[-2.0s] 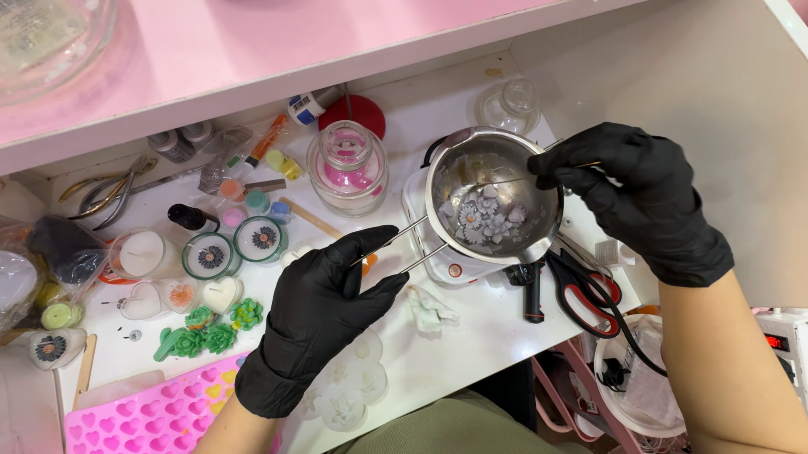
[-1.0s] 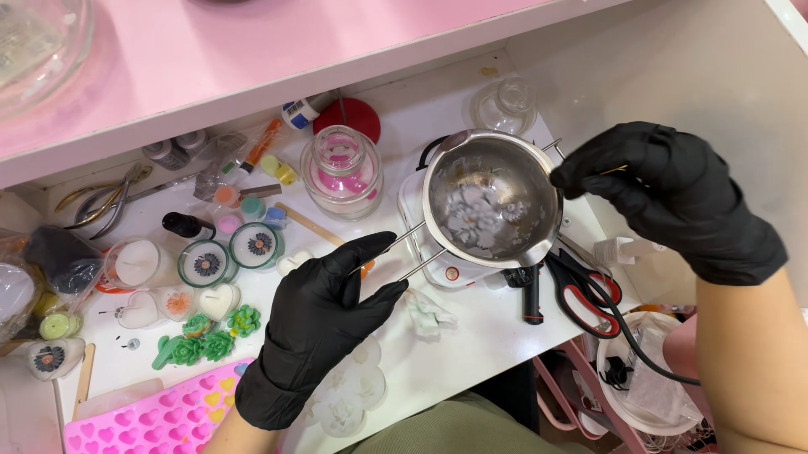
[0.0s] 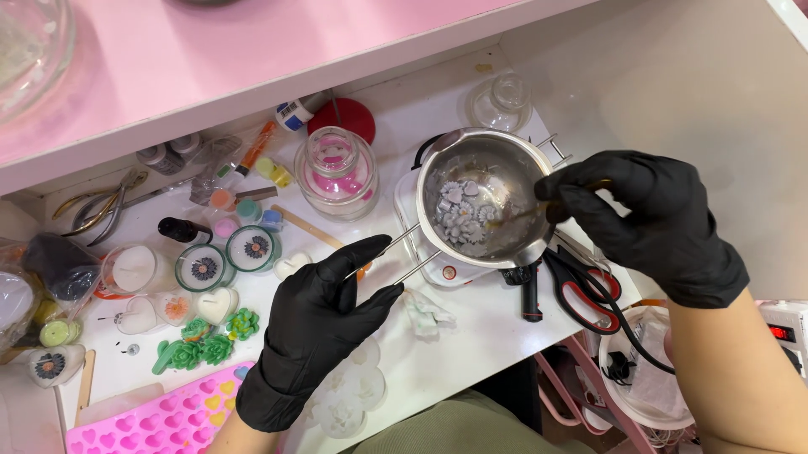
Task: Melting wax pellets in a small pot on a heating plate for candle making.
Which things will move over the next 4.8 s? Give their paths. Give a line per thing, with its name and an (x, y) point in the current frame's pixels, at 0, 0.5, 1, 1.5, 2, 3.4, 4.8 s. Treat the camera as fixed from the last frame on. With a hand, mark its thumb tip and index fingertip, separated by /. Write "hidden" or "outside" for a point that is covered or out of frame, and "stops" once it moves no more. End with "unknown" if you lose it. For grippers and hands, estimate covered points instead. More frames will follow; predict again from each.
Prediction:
long thin gold stirring spoon: (549, 204) (504, 224) (545, 216) (548, 210) (545, 213) (536, 208) (514, 210)
right hand: (563, 199)/(559, 190) (525, 211)/(520, 199) (561, 218)/(552, 206) (569, 208)/(557, 193) (575, 217)/(571, 204) (556, 218)/(547, 203) (536, 228)/(508, 207)

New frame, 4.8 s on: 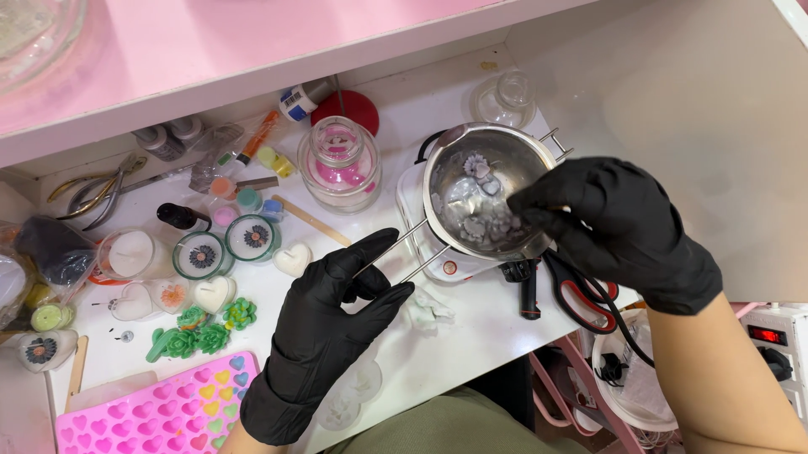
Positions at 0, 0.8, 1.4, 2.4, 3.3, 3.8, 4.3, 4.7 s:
long thin gold stirring spoon: (524, 206) (531, 190) (551, 170) (547, 194) (514, 217) (511, 218) (549, 215) (553, 203)
right hand: (546, 224)/(518, 202) (548, 188)/(542, 173) (576, 169)/(577, 161) (558, 198)/(559, 195) (539, 228)/(541, 216) (533, 236)/(527, 217) (558, 222)/(554, 210) (582, 203)/(574, 198)

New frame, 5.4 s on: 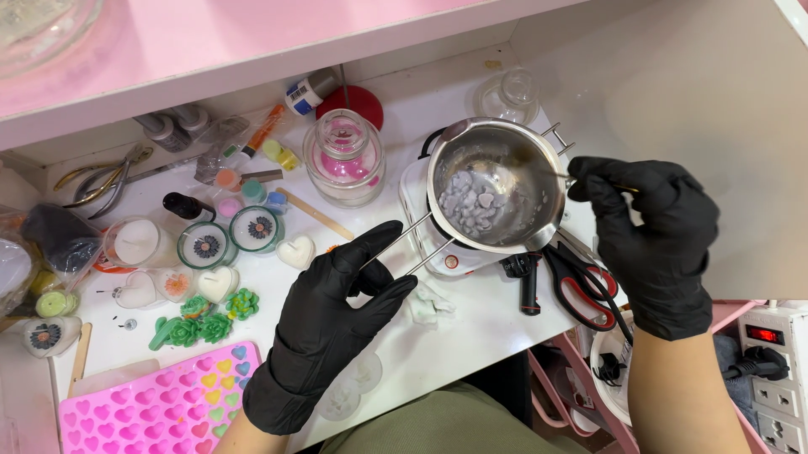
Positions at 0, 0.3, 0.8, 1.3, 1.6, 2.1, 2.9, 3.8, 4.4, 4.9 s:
long thin gold stirring spoon: (571, 178) (581, 213) (529, 201) (552, 195) (570, 206) (547, 199) (576, 178) (569, 173) (541, 187) (553, 189)
right hand: (587, 183)/(588, 174) (601, 202)/(593, 199) (556, 205)/(554, 195) (582, 196)/(589, 191) (589, 202)/(593, 201) (563, 200)/(572, 197) (602, 168)/(598, 168) (602, 162)/(593, 156) (582, 164)/(570, 160) (579, 184)/(572, 173)

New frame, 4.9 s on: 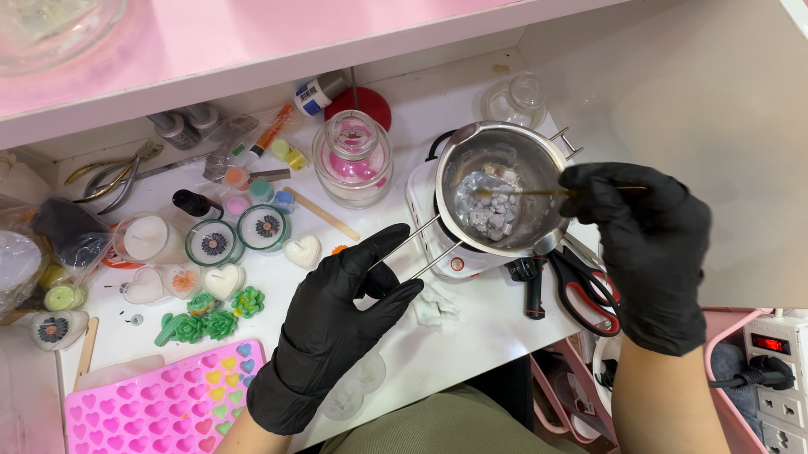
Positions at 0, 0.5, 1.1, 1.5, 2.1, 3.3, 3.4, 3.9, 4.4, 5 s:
long thin gold stirring spoon: (561, 192) (578, 206) (578, 198) (572, 205) (567, 199) (608, 247) (614, 273) (586, 256) (529, 244) (538, 209)
right hand: (586, 187)/(580, 175) (602, 194)/(598, 189) (616, 184)/(606, 180) (610, 201)/(607, 197) (595, 205)/(593, 194) (665, 240)/(649, 233) (661, 270)/(645, 258) (594, 260)/(600, 249) (552, 270)/(550, 260) (552, 228)/(562, 211)

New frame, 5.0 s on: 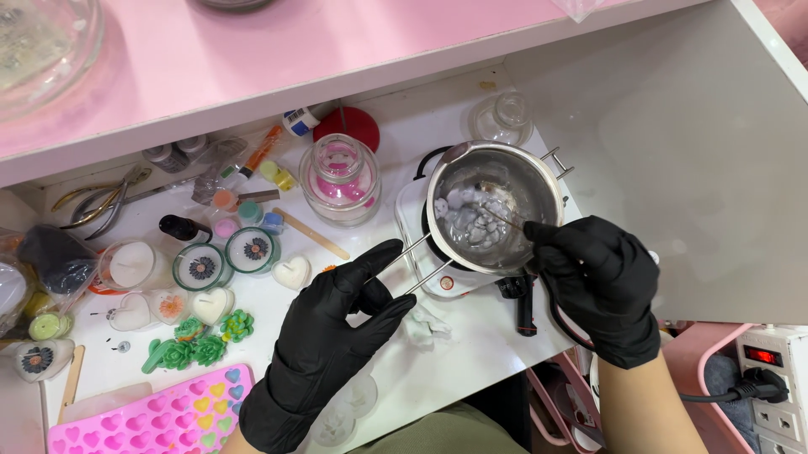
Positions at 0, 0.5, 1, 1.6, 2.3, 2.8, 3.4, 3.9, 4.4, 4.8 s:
long thin gold stirring spoon: (524, 230) (515, 226) (515, 219) (527, 206) (539, 163) (502, 199) (540, 234) (568, 264) (575, 226) (579, 225)
left hand: (407, 311)/(396, 244) (407, 310)/(395, 245) (406, 313)/(395, 247) (399, 307)/(390, 245) (387, 293)/(382, 237) (383, 293)/(378, 239) (423, 322)/(418, 284) (423, 327)/(419, 282) (425, 328)/(418, 271) (432, 330)/(422, 273)
right hand: (538, 247)/(546, 232) (531, 246)/(538, 237) (540, 244)/(542, 228) (544, 211)/(539, 199) (545, 160)/(541, 148) (529, 188)/(523, 167) (567, 247)/(572, 227) (590, 286)/(594, 275) (615, 241)/(611, 234) (622, 225)/(608, 216)

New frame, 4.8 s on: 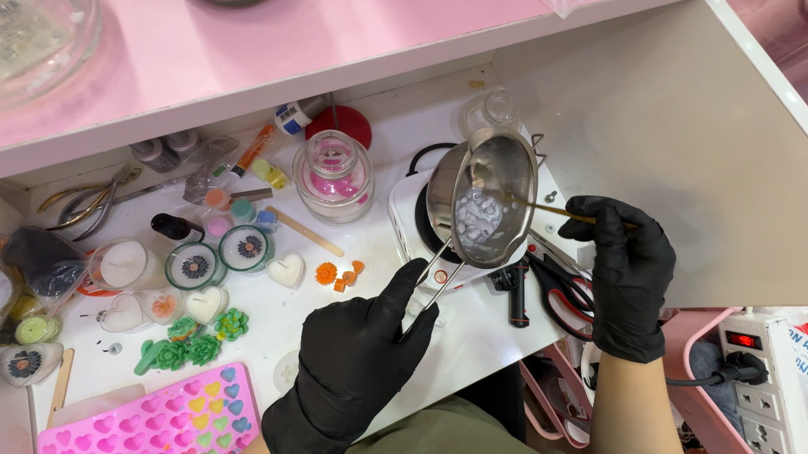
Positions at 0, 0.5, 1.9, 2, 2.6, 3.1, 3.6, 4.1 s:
long thin gold stirring spoon: (568, 214) (589, 216) (532, 233) (543, 220) (561, 226) (578, 228) (575, 233) (570, 226)
right hand: (609, 213)/(596, 206) (631, 226)/(622, 217) (563, 237)/(571, 227) (567, 227)/(569, 211) (593, 217)/(577, 213) (597, 217)/(585, 212) (595, 236)/(591, 233) (580, 227)/(582, 229)

